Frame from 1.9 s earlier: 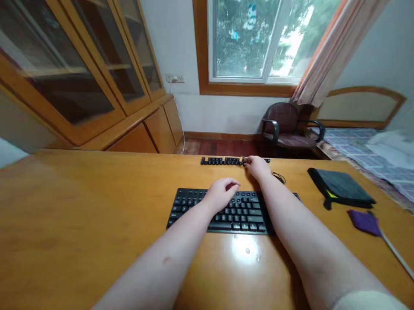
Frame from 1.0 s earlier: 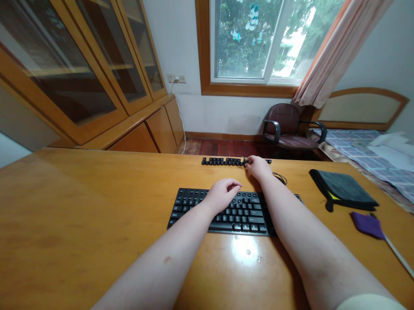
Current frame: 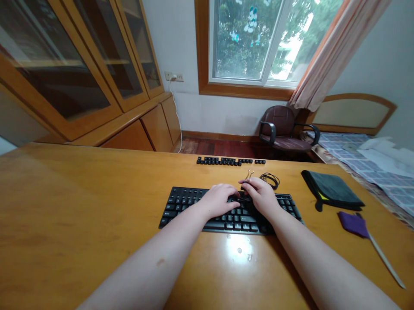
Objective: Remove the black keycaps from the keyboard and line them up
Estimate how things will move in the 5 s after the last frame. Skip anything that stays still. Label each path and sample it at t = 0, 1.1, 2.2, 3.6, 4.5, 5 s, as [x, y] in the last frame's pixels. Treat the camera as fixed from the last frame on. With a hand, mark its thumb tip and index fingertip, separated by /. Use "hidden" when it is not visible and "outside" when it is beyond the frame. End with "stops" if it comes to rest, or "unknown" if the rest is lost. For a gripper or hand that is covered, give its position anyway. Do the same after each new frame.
wire keycap puller: [246, 183] [246, 186] [253, 183] [253, 186] [257, 181] [255, 187]
left hand: [239, 206]/[240, 198] [239, 204]/[241, 198] [239, 196]/[240, 192] [237, 195]/[240, 191] [238, 199]/[236, 190] [233, 185]/[232, 184]
right hand: [244, 184]/[239, 185] [240, 189]/[243, 196] [246, 184]/[241, 188] [244, 188]/[238, 191] [252, 182]/[245, 186] [246, 191]/[241, 191]

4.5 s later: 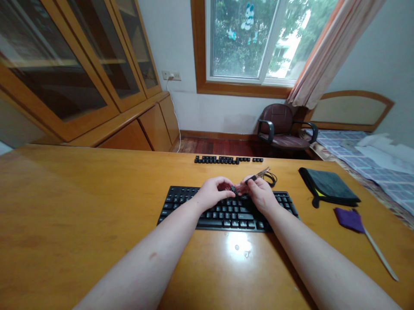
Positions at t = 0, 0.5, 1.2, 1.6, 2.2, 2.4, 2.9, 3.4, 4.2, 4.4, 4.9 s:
wire keycap puller: [254, 178] [251, 185] [247, 184] [249, 184] [250, 156] [247, 160] [245, 159] [244, 158] [244, 156] [250, 152] [252, 174]
small black keycap: [233, 188] [230, 185] [234, 189] [238, 184] [245, 160] [242, 164] stops
left hand: [235, 196]/[233, 188] [230, 184]/[230, 183] [233, 189]/[232, 179] [231, 184]/[232, 178] [232, 187]/[234, 186] [232, 188]/[235, 187] [232, 188]/[235, 187] [232, 188]/[235, 188] [232, 188]/[234, 188] [232, 189]/[234, 188] [244, 221]/[242, 188]
right hand: [249, 180]/[242, 183] [243, 189]/[238, 189] [236, 192]/[231, 187] [242, 185]/[240, 183] [245, 161]/[245, 160] [244, 164]/[245, 163] [244, 163]/[244, 162] [244, 162]/[243, 161] [242, 160]/[243, 160] [247, 153]/[245, 154] [249, 179]/[248, 175]

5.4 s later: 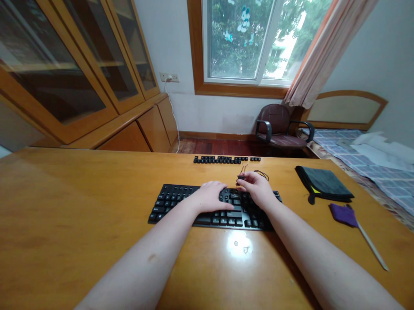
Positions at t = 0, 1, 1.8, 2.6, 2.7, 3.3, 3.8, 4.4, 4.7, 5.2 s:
wire keycap puller: [241, 177] [232, 185] [237, 180] [236, 182] [235, 182] [234, 183] [234, 183] [232, 186] [230, 190] [235, 183]
left hand: [234, 209]/[229, 188] [236, 203]/[229, 193] [235, 195]/[232, 188] [224, 185]/[230, 186] [225, 185]/[230, 186] [224, 185]/[230, 186] [225, 189]/[229, 191] [225, 188]/[228, 192] stops
right hand: [238, 181]/[240, 178] [230, 190]/[230, 191] [234, 188]/[233, 187] [236, 183]/[233, 184] [235, 184]/[233, 184] [233, 187]/[231, 188] [234, 185]/[231, 188] [232, 188]/[229, 193] [229, 193]/[225, 194] [234, 184]/[231, 188]

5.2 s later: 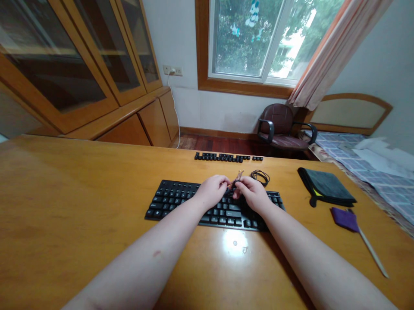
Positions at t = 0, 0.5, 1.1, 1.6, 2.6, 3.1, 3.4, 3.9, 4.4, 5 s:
wire keycap puller: [237, 182] [234, 180] [233, 181] [231, 184] [242, 178] [247, 177] [243, 179] [242, 185] [243, 184] [253, 176]
left hand: [226, 183]/[230, 186] [226, 184]/[230, 186] [225, 184]/[229, 187] [226, 185]/[230, 186] [231, 195]/[234, 189] [235, 197]/[234, 191] [235, 197]/[234, 191] [237, 198]/[234, 196] [238, 198]/[235, 196] [239, 193]/[242, 187]
right hand: [236, 183]/[232, 187] [234, 182]/[233, 189] [232, 184]/[232, 189] [232, 188]/[232, 192] [241, 180]/[241, 184] [243, 179]/[244, 178] [241, 183]/[241, 183] [241, 188]/[238, 185] [241, 189]/[238, 185] [252, 179]/[251, 177]

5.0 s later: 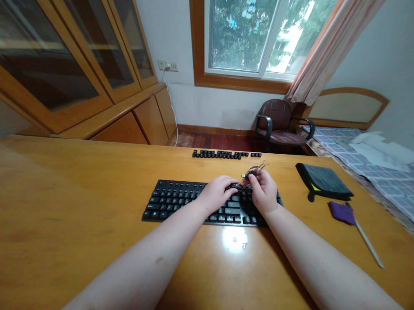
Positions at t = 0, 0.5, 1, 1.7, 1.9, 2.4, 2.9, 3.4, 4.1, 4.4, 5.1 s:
wire keycap puller: [252, 173] [257, 173] [244, 177] [250, 156] [251, 156] [251, 156] [249, 154] [249, 155] [272, 144] [272, 176] [250, 183]
wide black keycap: [235, 186] [231, 179] [233, 178] [246, 161] stops
left hand: [237, 191]/[240, 184] [231, 183]/[234, 178] [233, 185]/[233, 176] [233, 183]/[234, 183] [233, 183]/[234, 184] [232, 184]/[234, 185] [232, 185]/[234, 185] [232, 185]/[234, 186] [236, 195]/[239, 192] [242, 200]/[242, 191] [241, 206]/[236, 193]
right hand: [250, 176]/[249, 174] [254, 174]/[251, 173] [240, 181]/[235, 178] [250, 162]/[250, 160] [250, 162]/[249, 159] [249, 161]/[249, 159] [248, 158]/[248, 157] [247, 158]/[246, 157] [273, 147]/[267, 142] [266, 179]/[265, 170] [250, 185]/[249, 182]

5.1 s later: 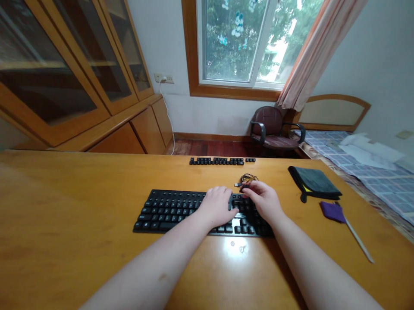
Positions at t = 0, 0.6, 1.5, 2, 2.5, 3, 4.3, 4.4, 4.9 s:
left hand: [237, 210]/[233, 197] [238, 212]/[233, 199] [239, 205]/[237, 202] [239, 201]/[240, 195] [238, 202]/[241, 196] [235, 201]/[241, 196] [238, 203]/[239, 190] stops
right hand: [245, 189]/[244, 186] [239, 191]/[237, 187] [241, 195]/[240, 199] [248, 190]/[244, 190] [246, 193]/[241, 193] stops

